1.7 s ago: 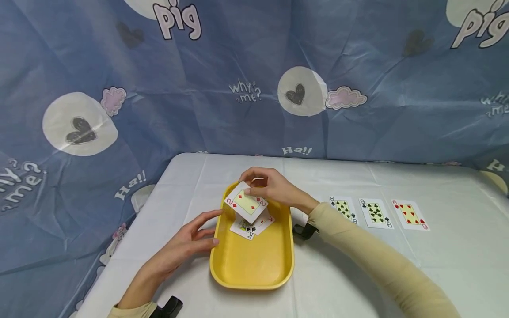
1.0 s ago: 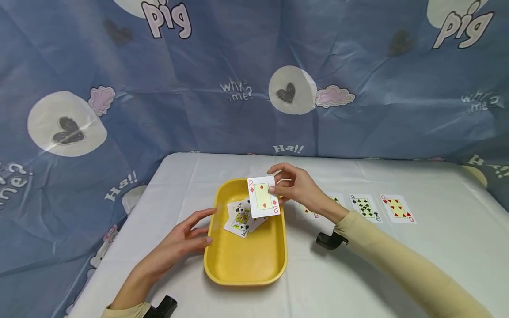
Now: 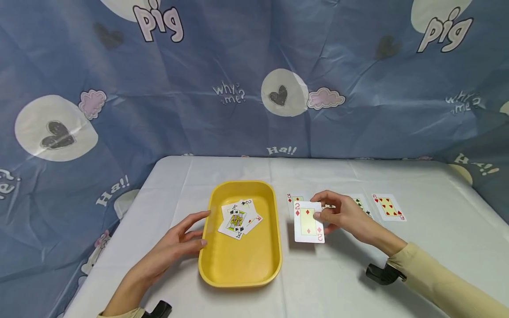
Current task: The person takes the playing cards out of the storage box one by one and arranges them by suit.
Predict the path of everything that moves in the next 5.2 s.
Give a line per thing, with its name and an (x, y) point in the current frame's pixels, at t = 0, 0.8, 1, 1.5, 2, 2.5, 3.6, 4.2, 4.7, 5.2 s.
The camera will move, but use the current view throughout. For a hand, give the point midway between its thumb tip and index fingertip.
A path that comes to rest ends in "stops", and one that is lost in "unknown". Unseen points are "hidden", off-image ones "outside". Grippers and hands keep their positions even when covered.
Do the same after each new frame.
two of diamonds playing card: (309, 222) (308, 245) stops
king of spades playing card: (235, 222) (235, 222) (235, 222) (235, 222) (235, 222) (235, 222) (238, 244) (233, 240) (235, 223) (245, 224)
right hand: (306, 210) (304, 234) (302, 228) (274, 205) (239, 206) (234, 205) (227, 234) (225, 231) (229, 212) (241, 210)

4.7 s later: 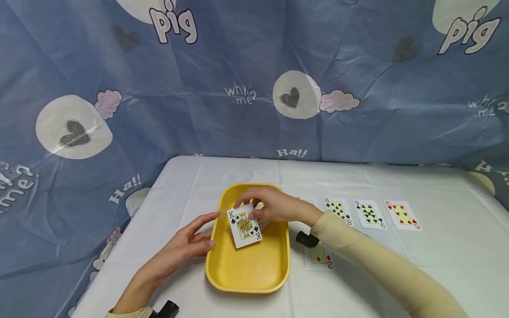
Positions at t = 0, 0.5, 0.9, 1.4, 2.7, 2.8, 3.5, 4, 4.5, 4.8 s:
king of spades playing card: (244, 225) (254, 226) (266, 221) (297, 217) (353, 246) (352, 247) (353, 250) (353, 250) hidden hidden
right hand: (237, 214) (250, 212) (264, 206) (294, 204) (347, 232) (346, 233) (338, 219) (299, 213) (254, 214) (242, 209)

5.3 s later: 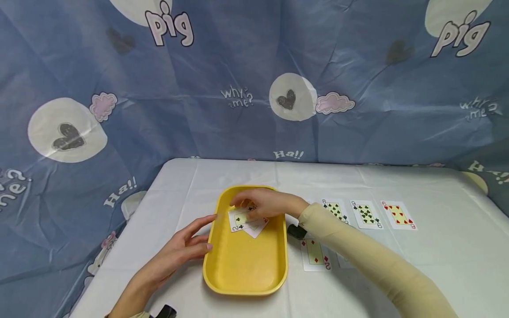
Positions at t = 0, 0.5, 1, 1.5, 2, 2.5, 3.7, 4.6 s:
two of clubs playing card: (246, 218) (246, 227) (244, 230) (243, 224) (241, 217) (252, 212) (326, 218) (385, 249)
right hand: (235, 212) (232, 223) (230, 226) (229, 214) (233, 203) (252, 199) (323, 205) (379, 235)

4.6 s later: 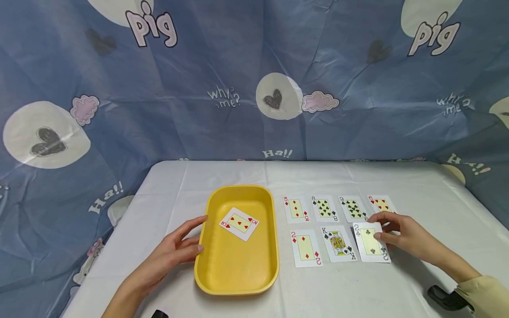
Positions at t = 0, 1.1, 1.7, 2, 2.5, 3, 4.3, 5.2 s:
three of hearts playing card: (239, 223) (239, 223) (239, 223) (239, 223) (239, 223) (239, 223) (228, 221) (222, 198)
right hand: (365, 229) (326, 213) (273, 210) (252, 210) (229, 210) (228, 212) (221, 210) (224, 187)

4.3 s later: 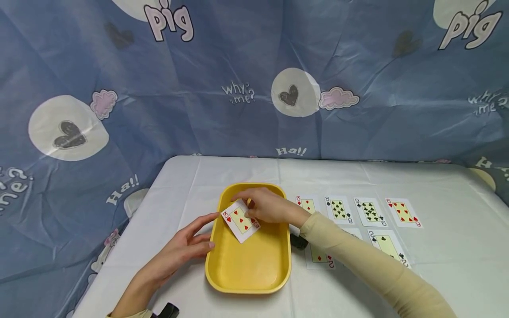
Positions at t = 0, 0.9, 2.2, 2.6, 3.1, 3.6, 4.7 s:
three of hearts playing card: (241, 220) (236, 197) (296, 198) (324, 203) (364, 209) (404, 227) (426, 251)
right hand: (233, 208) (237, 185) (297, 187) (325, 190) (364, 194) (401, 210) (420, 238)

